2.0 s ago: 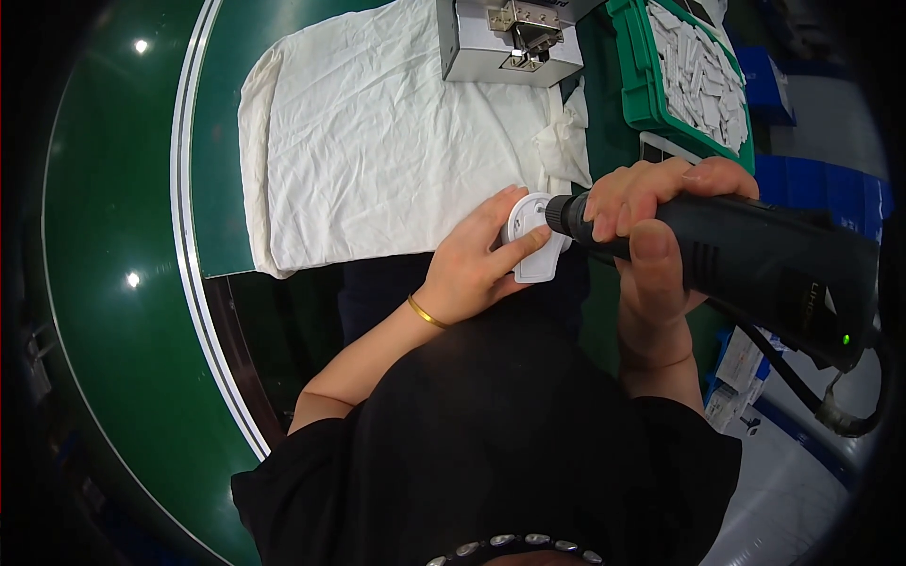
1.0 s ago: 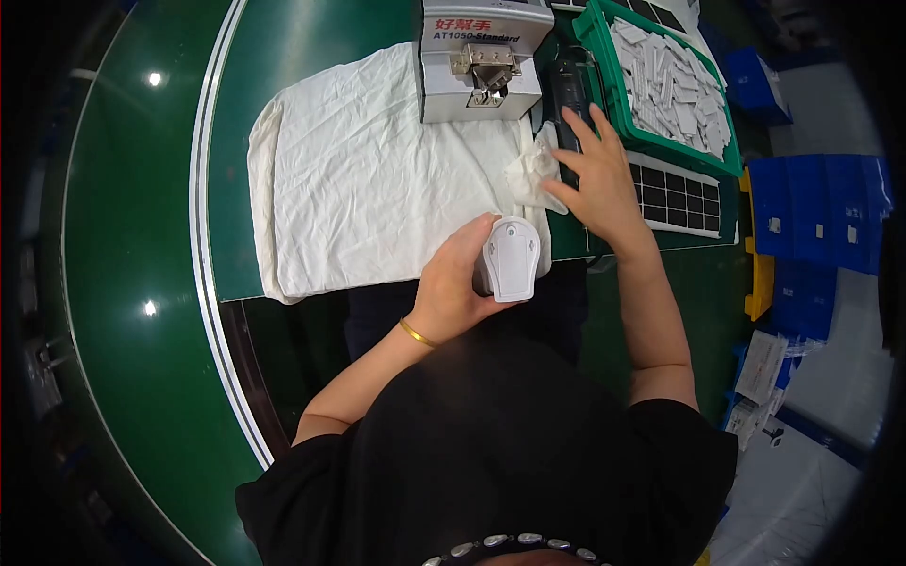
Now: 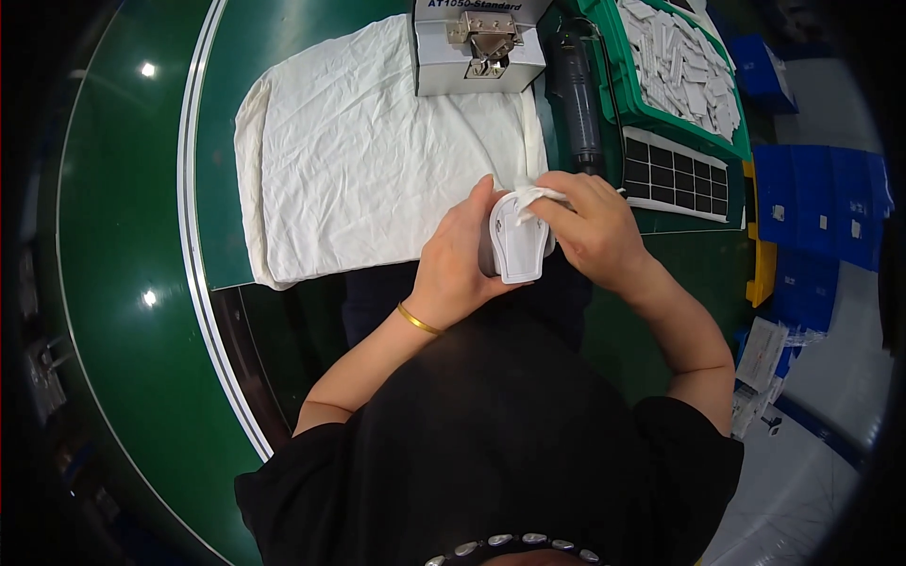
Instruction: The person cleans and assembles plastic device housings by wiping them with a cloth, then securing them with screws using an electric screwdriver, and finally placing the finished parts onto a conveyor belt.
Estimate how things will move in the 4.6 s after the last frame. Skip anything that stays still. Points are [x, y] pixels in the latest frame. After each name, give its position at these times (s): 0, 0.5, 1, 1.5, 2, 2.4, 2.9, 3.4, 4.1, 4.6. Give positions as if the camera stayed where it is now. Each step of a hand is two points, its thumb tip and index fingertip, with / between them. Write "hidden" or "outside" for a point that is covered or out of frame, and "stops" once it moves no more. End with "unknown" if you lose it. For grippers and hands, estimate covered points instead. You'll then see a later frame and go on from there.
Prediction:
small white wiping cloth: [535, 201] [529, 210] [519, 195] [531, 256] [520, 279] [527, 290] [573, 139] [595, 91] stops
white toilet-shaped plastic housing: [517, 238] [515, 238] [518, 237] [519, 233] [520, 244] [524, 241] [542, 255] [486, 255] [331, 55] outside
left hand: [523, 272]/[488, 179] [519, 269]/[490, 182] [520, 270]/[486, 176] [521, 271]/[486, 172] [523, 276]/[485, 179] [524, 275]/[487, 175] [527, 285]/[490, 176] [364, 184]/[465, 159] [346, 128]/[321, 83] outside
right hand: [555, 214]/[539, 203] [556, 231]/[543, 219] [552, 219]/[532, 206] [547, 288]/[541, 275] [547, 293]/[542, 283] [548, 301]/[543, 294] [604, 159]/[613, 139] [528, 238]/[545, 160] [451, 216]/[469, 96] [510, 173]/[509, 123]

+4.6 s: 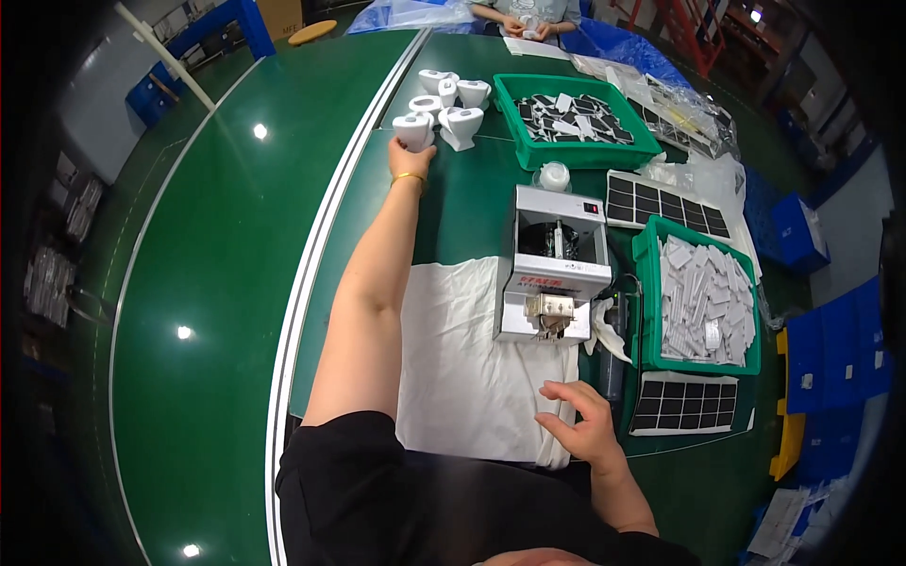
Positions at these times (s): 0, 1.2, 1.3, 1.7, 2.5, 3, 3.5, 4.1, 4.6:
white toilet-shaped plastic housing: [412, 132] [389, 209] stops
left hand: [433, 147]/[396, 130] [230, 564]/[212, 565] outside [233, 546]/[213, 546] [369, 480]/[331, 455] [381, 454]/[341, 423] [378, 454]/[339, 424] [378, 456]/[337, 428] [377, 465]/[340, 430]
right hand: [540, 417]/[547, 387] [470, 515]/[464, 504] [462, 519]/[456, 507] [456, 522]/[452, 510] [425, 540]/[439, 519] [416, 540]/[440, 535] outside outside outside

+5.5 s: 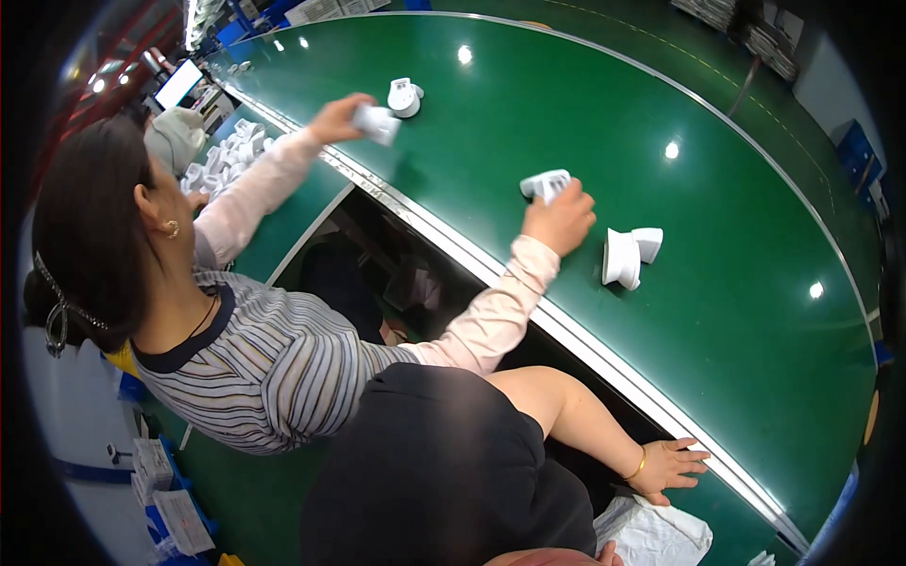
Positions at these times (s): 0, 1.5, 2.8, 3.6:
white toilet-shaped plastic housing: [627, 256] [697, 430] outside outside
left hand: [659, 506]/[692, 482] [696, 437]/[716, 407] outside outside
right hand: [617, 546]/[608, 552] [641, 537]/[644, 531] outside outside

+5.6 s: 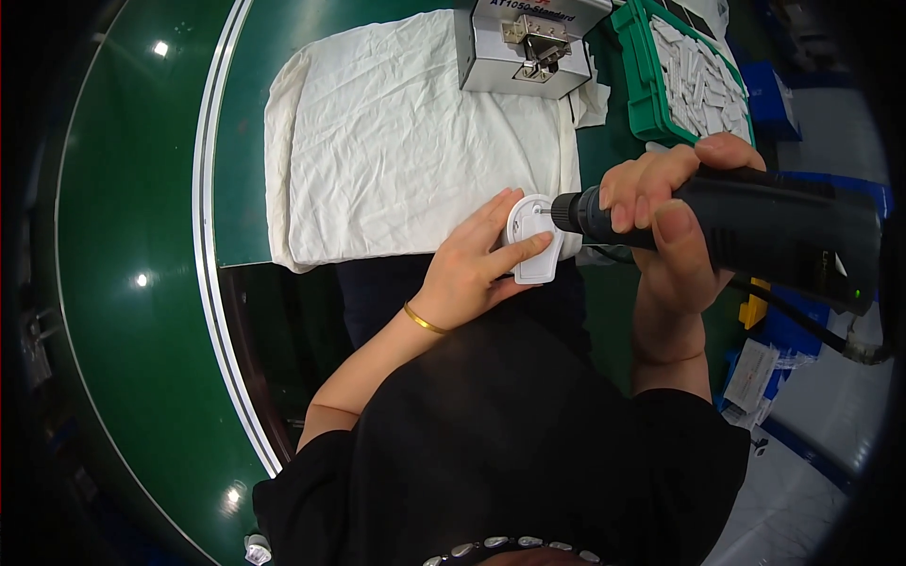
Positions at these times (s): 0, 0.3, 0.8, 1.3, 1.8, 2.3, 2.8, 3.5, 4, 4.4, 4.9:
black electric screwdriver: [722, 226] [708, 228] [724, 181] [615, 125] stops
small white wiping cloth: [590, 102] [590, 102] [590, 102] [590, 102] [606, 87] [627, 150] [512, 208] [540, 204] [573, 187] [613, 169] [646, 162]
white toilet-shaped plastic housing: [532, 239] [531, 240] [533, 239] [525, 244] [525, 240] [524, 242] [516, 248] [518, 249] [518, 250] [521, 235] [526, 236]
left hand: [529, 277]/[549, 239] [525, 279]/[544, 240] [527, 277]/[548, 241] [532, 283]/[496, 191] [529, 279]/[501, 186] [529, 278]/[500, 190] [523, 280]/[467, 177] [522, 281]/[462, 179] [522, 288]/[467, 181] [526, 272]/[477, 169] [532, 275]/[493, 172]
right hand: [661, 213]/[701, 122] [637, 216]/[677, 142] [651, 176]/[670, 93] [605, 101]/[624, 83] [602, 92]/[604, 84] [632, 123]/[633, 122] [528, 228]/[500, 211] [545, 218]/[515, 197] [580, 188]/[563, 165] [643, 148]/[639, 155] [667, 117]/[646, 115]

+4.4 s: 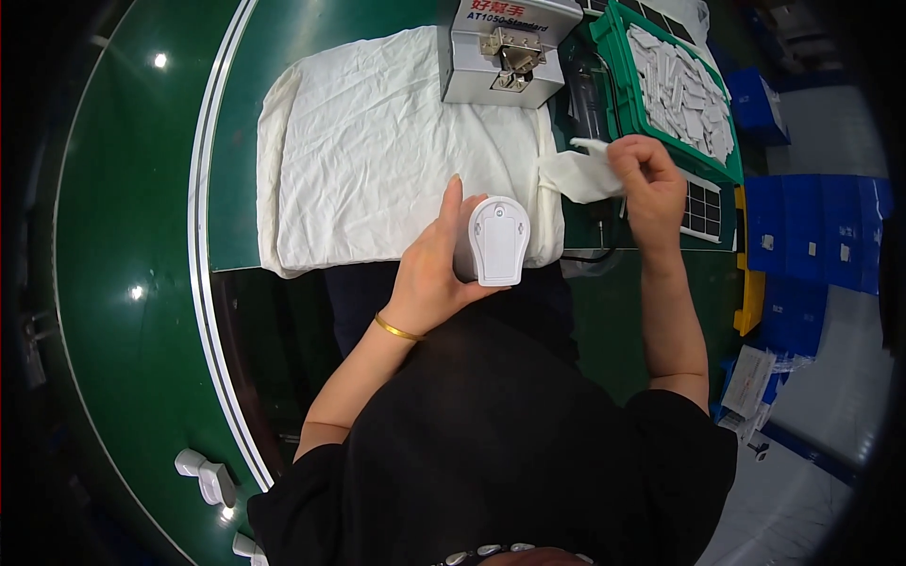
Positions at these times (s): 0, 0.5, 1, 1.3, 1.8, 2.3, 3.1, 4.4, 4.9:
small white wiping cloth: [583, 171] [612, 164] [616, 8] outside outside outside [582, 108] [510, 208] [545, 187]
left hand: [505, 278]/[451, 177] [510, 281]/[467, 180] [507, 285]/[466, 184] [502, 291]/[467, 193] [498, 286]/[467, 184] [501, 288]/[460, 192] [500, 287]/[440, 185] [499, 282]/[446, 184] [502, 283]/[448, 185]
right hand: [615, 152]/[612, 159] [638, 120]/[618, 121] outside outside outside outside [616, 121]/[583, 102] [516, 220]/[482, 211] [550, 197]/[521, 190]

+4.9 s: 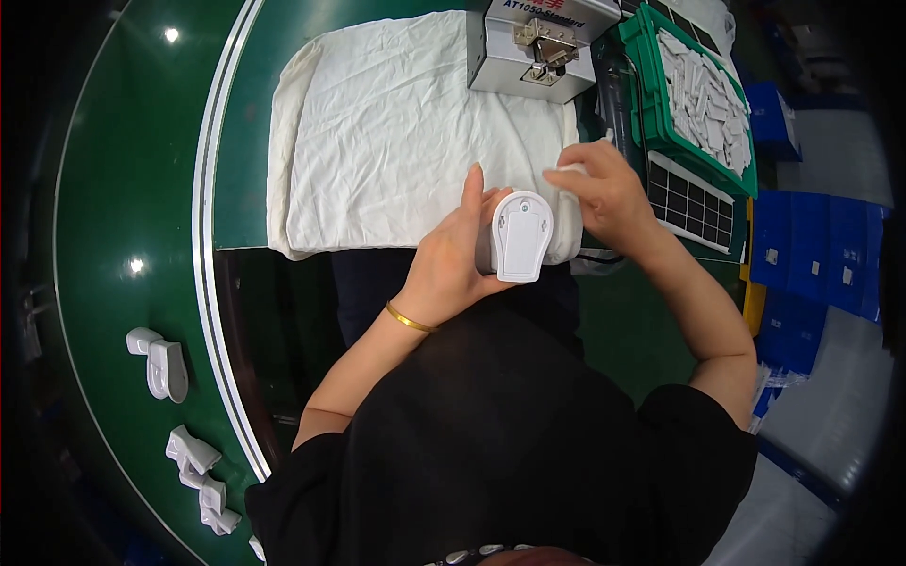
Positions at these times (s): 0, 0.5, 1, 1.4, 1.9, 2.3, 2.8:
small white wiping cloth: [569, 173] [580, 127] [587, 155] stops
white toilet-shaped plastic housing: [520, 236] [520, 237] [484, 219] [427, 218] [424, 245] [417, 195] [268, 18]
left hand: [521, 269]/[474, 162] [523, 283]/[471, 157] [513, 308]/[385, 145] [449, 301]/[308, 162] [441, 336]/[277, 217] [370, 241]/[272, 186] [270, 56]/[250, 41]
right hand: [577, 184]/[548, 174] [585, 133]/[586, 106] [500, 297]/[497, 235] [463, 285]/[461, 224] [465, 294]/[458, 209] [437, 241]/[439, 168] [414, 127]/[428, 74]

